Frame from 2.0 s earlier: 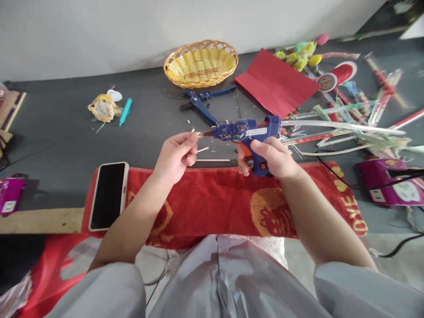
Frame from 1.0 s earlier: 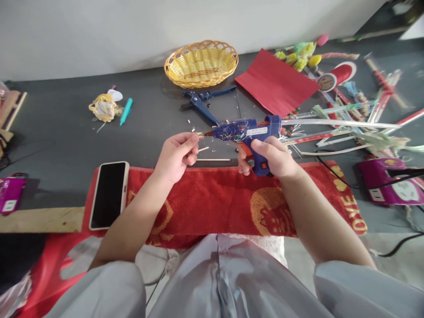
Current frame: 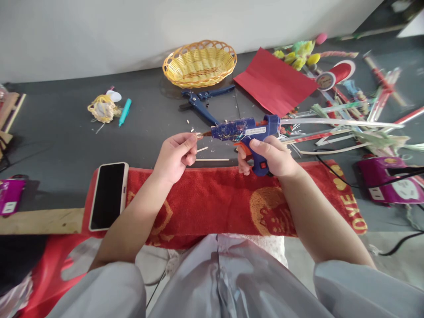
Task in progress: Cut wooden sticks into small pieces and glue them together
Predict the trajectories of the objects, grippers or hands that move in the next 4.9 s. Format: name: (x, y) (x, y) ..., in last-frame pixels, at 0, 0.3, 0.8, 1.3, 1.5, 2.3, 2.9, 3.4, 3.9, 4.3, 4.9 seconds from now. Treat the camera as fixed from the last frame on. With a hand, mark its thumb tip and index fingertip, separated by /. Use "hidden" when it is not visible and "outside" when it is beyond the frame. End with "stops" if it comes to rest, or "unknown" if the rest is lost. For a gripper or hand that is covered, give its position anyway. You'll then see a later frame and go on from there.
blue hot glue gun: (250, 132) (251, 130) (251, 131) (267, 116) (259, 123) (250, 132) (260, 135) stops
small block of glued wooden pieces: (197, 135) (198, 134) (197, 134) (193, 130) (193, 131) (190, 129) (188, 129) (191, 131) (204, 138) (208, 141) (211, 145)
tiny cut wooden stick piece: hidden hidden hidden (221, 134) (221, 134) (221, 134) (219, 135) (217, 136) (215, 147) (218, 144) (213, 145)
left hand: (201, 137)/(194, 146) (200, 136)/(196, 141) (201, 136)/(197, 142) (194, 130)/(194, 132) (195, 131)/(195, 133) (192, 131)/(193, 131) (190, 128)/(191, 132) (193, 131)/(195, 132) (207, 139)/(206, 139) (211, 142)/(210, 143) (214, 144)/(212, 147)
right hand: (249, 142)/(244, 158) (250, 141)/(246, 158) (250, 142)/(246, 158) (254, 131)/(255, 138) (256, 137)/(259, 123) (247, 139)/(245, 134) (226, 135)/(228, 138) (220, 138)/(218, 139) (215, 150)/(218, 146) (219, 147)/(220, 134) (218, 148)/(214, 138)

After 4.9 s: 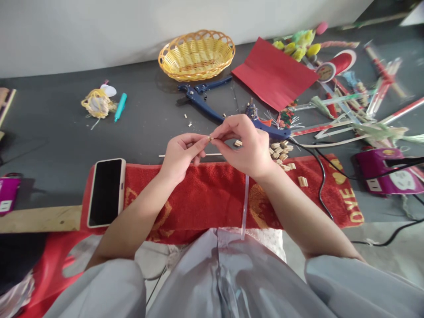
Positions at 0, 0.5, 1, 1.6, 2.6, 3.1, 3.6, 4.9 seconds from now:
left hand: (212, 138)/(210, 141) (212, 138)/(209, 142) (214, 140)/(209, 145) (212, 139)/(208, 144) (215, 142)/(210, 152) (216, 142)/(210, 151) (211, 139)/(208, 148) (213, 143)/(211, 145)
right hand: (216, 141)/(212, 131) (216, 142)/(213, 128) (216, 143)/(217, 135) (212, 147)/(215, 133) (215, 147)/(219, 141) (216, 146)/(224, 146) (216, 144)/(219, 134) (210, 144)/(230, 133)

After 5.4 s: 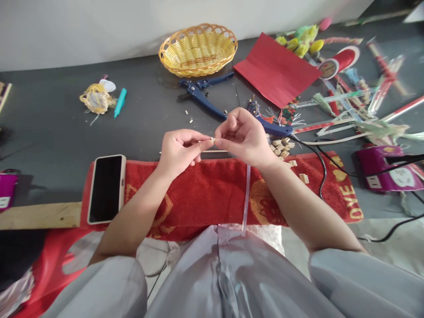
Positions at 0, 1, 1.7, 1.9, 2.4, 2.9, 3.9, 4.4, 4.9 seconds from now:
left hand: (217, 142)/(212, 141) (211, 137)/(213, 134) (209, 141)/(211, 141) (211, 141)/(210, 142) (217, 141)/(211, 140) (216, 145)/(211, 142) (216, 145)/(211, 146) (209, 137)/(204, 139) (209, 138)/(204, 140)
right hand: (213, 144)/(234, 130) (215, 140)/(227, 131) (218, 144)/(226, 135) (217, 143)/(228, 137) (217, 143)/(229, 141) (216, 143)/(227, 143) (218, 146)/(223, 145) (241, 127)/(233, 122) (265, 130)/(264, 119)

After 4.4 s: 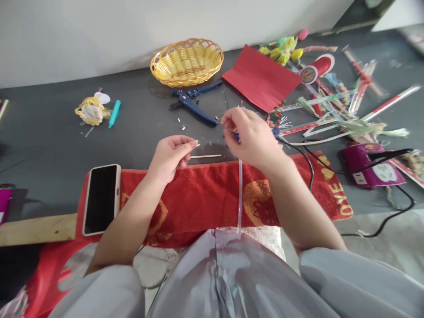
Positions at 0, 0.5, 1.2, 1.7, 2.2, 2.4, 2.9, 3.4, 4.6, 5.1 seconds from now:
blue hot glue gun: (238, 136) (238, 136) (238, 136) (238, 136) (238, 136) (238, 136) (238, 136) (245, 127) hidden (241, 96)
small block of glued wooden pieces: (197, 142) (198, 143) (201, 143) (202, 144) (176, 125) (173, 124) (179, 128) (185, 130) (186, 132) (182, 130)
left hand: (199, 144)/(195, 146) (199, 145)/(195, 147) (202, 145)/(199, 147) (205, 145)/(201, 148) (177, 126)/(178, 131) (175, 122)/(175, 130) (181, 127)/(179, 132) (186, 132)/(184, 134) (186, 134)/(185, 136) (181, 131)/(183, 135)
right hand: (229, 133)/(222, 129) (255, 134)/(253, 124) (221, 138)/(216, 131) (207, 146)/(205, 152) (225, 137)/(222, 142) (226, 139)/(218, 134) (253, 108)/(254, 115) (253, 135)/(253, 124) unknown

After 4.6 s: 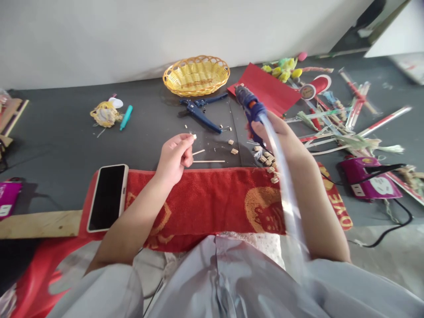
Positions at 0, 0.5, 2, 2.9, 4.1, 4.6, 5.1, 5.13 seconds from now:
blue hot glue gun: hidden (251, 108) (235, 125) (236, 124) stops

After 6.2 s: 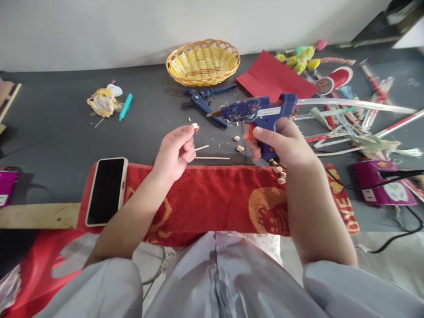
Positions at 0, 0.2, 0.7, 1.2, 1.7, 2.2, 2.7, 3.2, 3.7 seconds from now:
blue hot glue gun: (260, 111) (272, 105) (261, 120) (258, 129) (284, 140) stops
small block of glued wooden pieces: (195, 126) (194, 126) (196, 127) (197, 127) (199, 128) (200, 129) (200, 130) (197, 128) (202, 131)
left hand: (196, 125)/(197, 131) (196, 125)/(196, 131) (197, 127)/(197, 132) (198, 128)/(198, 132) (200, 130)/(199, 133) (200, 128)/(199, 134) (201, 129)/(200, 134) (199, 127)/(198, 133) (204, 133)/(202, 136)
right hand: (253, 129)/(250, 141) (256, 124)/(262, 130) (266, 135)/(269, 119) (275, 140)/(268, 126) (247, 126)/(243, 123) (243, 123)/(236, 125) (241, 125)/(239, 126) (363, 75)/(341, 91) (296, 90)/(288, 116)

